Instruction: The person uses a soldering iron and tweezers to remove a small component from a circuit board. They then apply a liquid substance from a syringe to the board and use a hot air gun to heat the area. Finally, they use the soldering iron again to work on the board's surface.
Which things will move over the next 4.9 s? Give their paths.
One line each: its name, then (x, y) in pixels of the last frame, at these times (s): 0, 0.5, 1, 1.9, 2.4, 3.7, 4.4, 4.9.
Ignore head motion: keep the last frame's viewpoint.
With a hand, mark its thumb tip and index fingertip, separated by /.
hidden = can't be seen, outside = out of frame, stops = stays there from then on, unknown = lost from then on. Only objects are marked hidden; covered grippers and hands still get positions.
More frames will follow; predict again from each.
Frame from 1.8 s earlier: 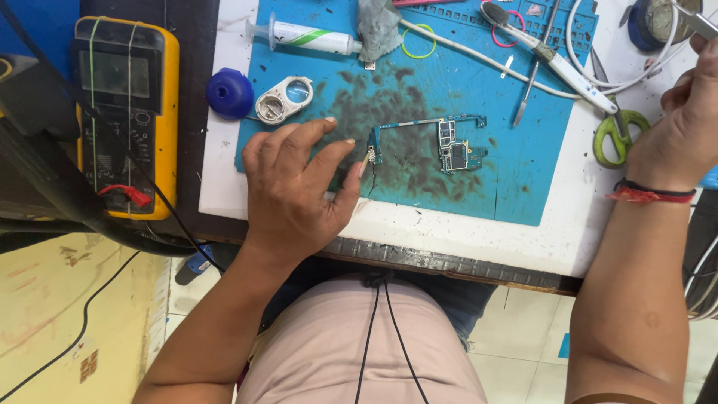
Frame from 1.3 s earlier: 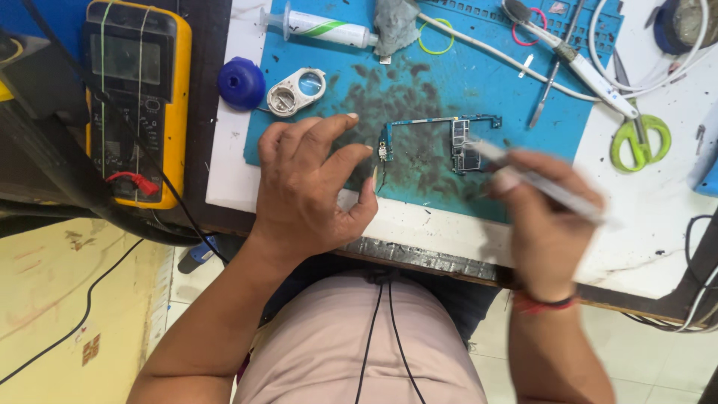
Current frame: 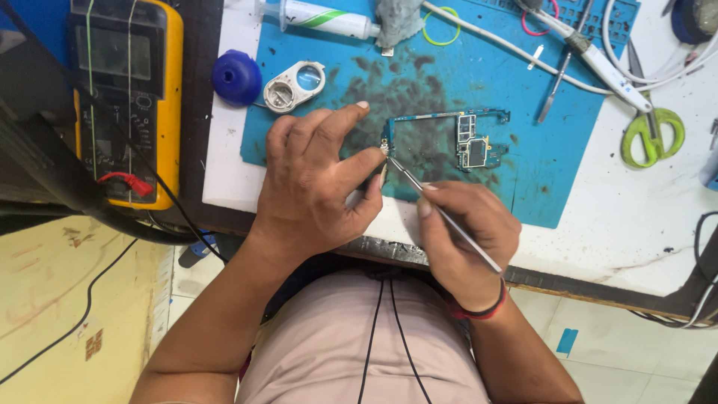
metal tweezers: (444, 214) (597, 119) outside outside hidden outside (485, 203) (432, 215)
right hand: (428, 201)/(434, 187) outside (717, 77)/outside outside/(716, 47) outside outside (483, 196)/(479, 184) (425, 209)/(428, 197)

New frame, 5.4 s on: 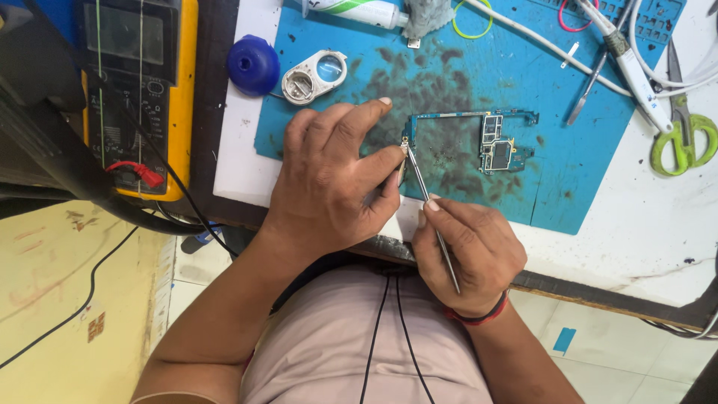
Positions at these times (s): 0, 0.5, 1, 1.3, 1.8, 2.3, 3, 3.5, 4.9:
metal tweezers: (433, 219) (432, 218) (438, 222) (440, 220) (440, 217) (443, 224) (446, 226) (529, 195) (575, 174)
phone circuit board: (490, 130) (490, 130) (490, 130) (490, 130) (490, 130) (490, 130) (490, 130) (490, 130) (473, 65)
left hand: (396, 176)/(395, 153) (397, 177)/(396, 154) (397, 175)/(396, 154) (397, 172)/(396, 153) (397, 173)/(398, 151) (398, 175)/(397, 150) (397, 174)/(396, 149) (396, 178)/(401, 134) (420, 193)/(420, 162)
right hand: (428, 216)/(431, 204) (427, 219)/(431, 205) (435, 220)/(436, 207) (433, 213)/(438, 202) (432, 212)/(436, 200) (436, 215)/(441, 206) (437, 217)/(443, 205) (477, 204)/(507, 183) unknown

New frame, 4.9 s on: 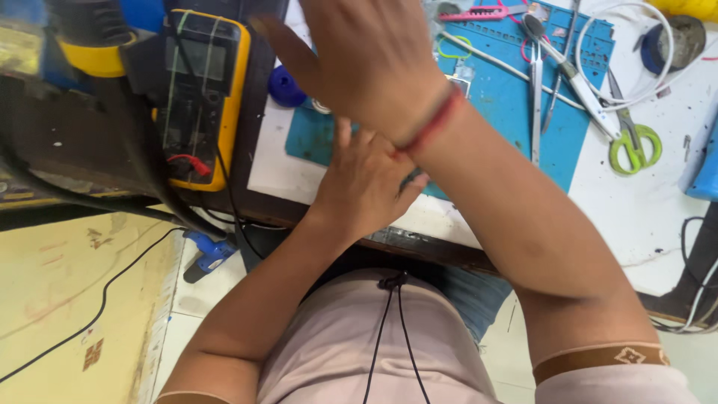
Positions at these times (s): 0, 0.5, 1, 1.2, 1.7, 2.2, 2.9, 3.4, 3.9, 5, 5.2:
metal tweezers: (536, 103) (536, 103) (536, 103) (536, 103) (547, 105) (572, 158) (456, 174) (382, 117) (399, 125) stops
phone circuit board: (460, 81) (449, 85) (437, 88) (433, 90) (433, 90) (431, 79) (425, 69) stops
black soldering iron: hidden hidden (457, 79) (636, 77) (609, 119) (677, 161) (635, 116) (510, 174) (494, 217) (484, 217) (485, 216)
left hand: (427, 178)/(425, 154) (426, 168)/(427, 148) (436, 184)/(428, 157) (443, 295)/(451, 270) (435, 181)/(434, 145) (451, 169)/(443, 136) (435, 183)/(445, 166) (421, 143)/(406, 129) (428, 139)/(414, 133) stops

